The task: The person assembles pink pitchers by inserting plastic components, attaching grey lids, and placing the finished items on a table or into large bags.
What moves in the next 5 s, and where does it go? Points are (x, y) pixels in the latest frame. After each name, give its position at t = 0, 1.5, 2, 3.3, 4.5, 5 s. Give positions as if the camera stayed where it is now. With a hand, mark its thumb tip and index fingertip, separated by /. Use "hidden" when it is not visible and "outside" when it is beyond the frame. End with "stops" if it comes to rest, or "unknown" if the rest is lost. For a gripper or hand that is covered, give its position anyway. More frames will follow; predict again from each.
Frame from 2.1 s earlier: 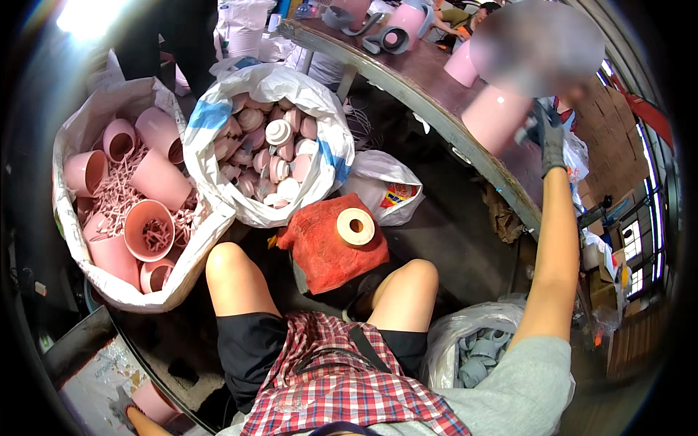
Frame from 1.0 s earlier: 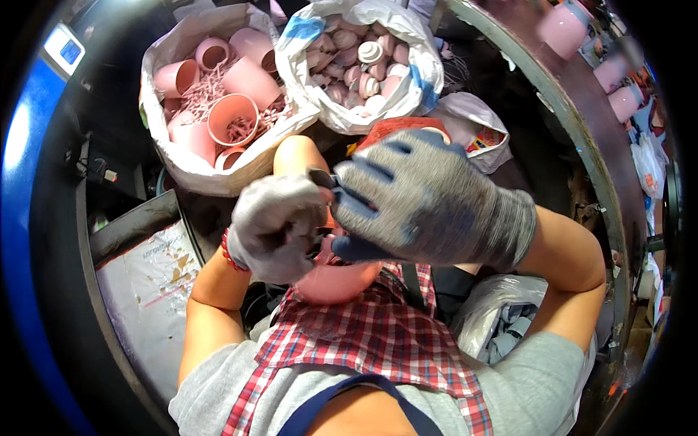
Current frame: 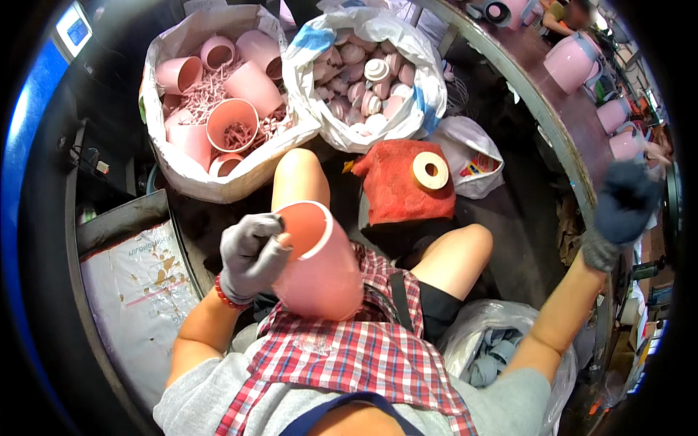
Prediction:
pink pitcher body: (316, 262) (367, 260) (361, 250) (392, 274) (365, 299) (373, 294)
grey pitcher top with spout and handle: hidden hidden hidden (506, 270) (411, 244) (405, 238)
left hand: (284, 239)/(276, 231) (337, 185)/(365, 171) (325, 178)/(363, 161) (358, 239)/(407, 220) (353, 255)/(399, 239) (368, 245)/(406, 191)
right hand: (636, 198)/(635, 188) (499, 403)/(511, 405) (476, 426)/(489, 411) (531, 295)/(542, 254) (440, 273)/(451, 216) (429, 264)/(436, 213)

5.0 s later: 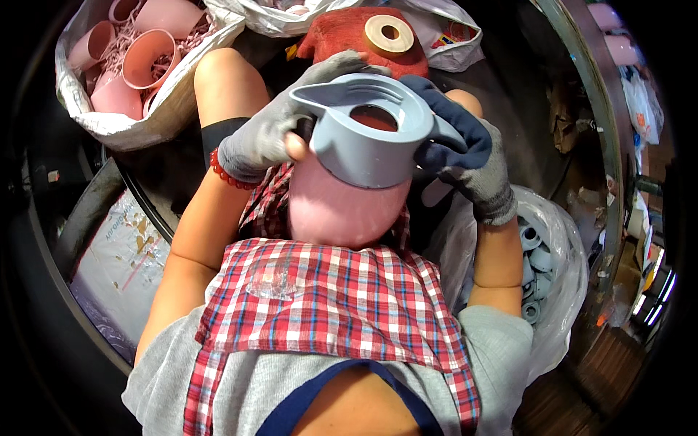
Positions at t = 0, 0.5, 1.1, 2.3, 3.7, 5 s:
pink pitcher body: (347, 204) (340, 201) (335, 191) (378, 37) (472, 20) (461, 33)
grey pitcher top with spout and handle: (369, 129) (392, 136) (347, 101) outside outside outside
cream ring-shaped disc: (389, 34) (389, 34) (389, 34) outside (387, 34) (387, 34)
left hand: (296, 155)/(363, 60) (361, 169)/(374, 76) (332, 156)/(330, 49) (381, 53)/outside outside outside
right hand: (412, 165)/(414, 86) (404, 176)/(417, 102) (440, 88)/(419, 46) outside (516, 45)/(502, 33) (522, 86)/(527, 66)

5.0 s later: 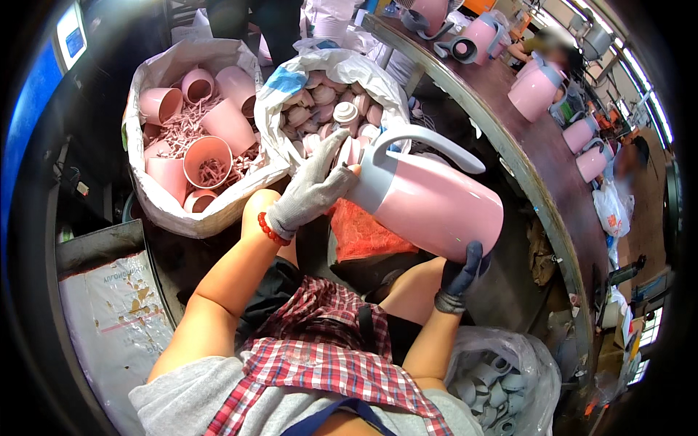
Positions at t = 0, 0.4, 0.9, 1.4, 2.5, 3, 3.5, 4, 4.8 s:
pink pitcher body: (438, 207) (435, 262) (443, 202) (415, 302) (564, 174) (517, 83) stops
grey pitcher top with spout and handle: (374, 174) (311, 232) (397, 182) (364, 245) (606, 155) (547, 68) stops
pink and white screw lid: (351, 169) (315, 197) (364, 188) (402, 268) (615, 145) hidden hidden hidden hidden
pink pitcher body: hidden hidden hidden hidden hidden (142, 300) (142, 300) (131, 276) (308, 309)
left hand: (345, 172)/(353, 152) (335, 192)/(349, 180) (375, 205)/(382, 138) (396, 363)/(423, 357) (260, 168)/(272, 129) (126, 240)/(107, 231) (145, 313)/(118, 323) (118, 295)/(119, 296) (292, 295)/(297, 296)
right hand: (472, 243)/(478, 227) (496, 276)/(508, 256) (463, 229)/(472, 210) (380, 244)/(371, 229) (600, 184)/(598, 185) (506, 122)/(515, 110) (366, 239)/(358, 216) (344, 258)/(335, 237) (323, 306)/(342, 269)

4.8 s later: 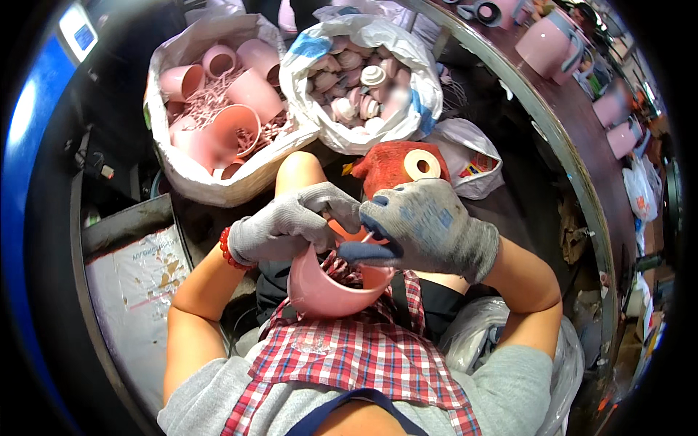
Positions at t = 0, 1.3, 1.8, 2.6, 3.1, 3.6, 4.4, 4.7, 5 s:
pink pitcher body: (338, 272) (335, 256) (322, 240) (373, 255) (364, 274) (365, 302) (369, 302) (366, 295) (358, 279)
grey pitcher top with spout and handle: hidden hidden hidden (548, 343) (429, 226) (410, 236) (408, 232) (404, 229) (384, 208)
left hand: (319, 251)/(324, 252) (347, 196)/(357, 199) (347, 174)/(369, 175) (366, 223)/(389, 188) (331, 238)/(389, 211) (367, 236)/(406, 225) (400, 266)/(405, 189) (398, 260)/(399, 190) (380, 240)/(370, 174)
right hand: (352, 263)/(372, 223) (451, 243)/(467, 216) (488, 406)/(500, 409) (557, 359)/(567, 348) (484, 240)/(482, 217) (466, 238)/(452, 215) (451, 245)/(450, 222) (445, 243)/(444, 219) (434, 172)/(446, 150)

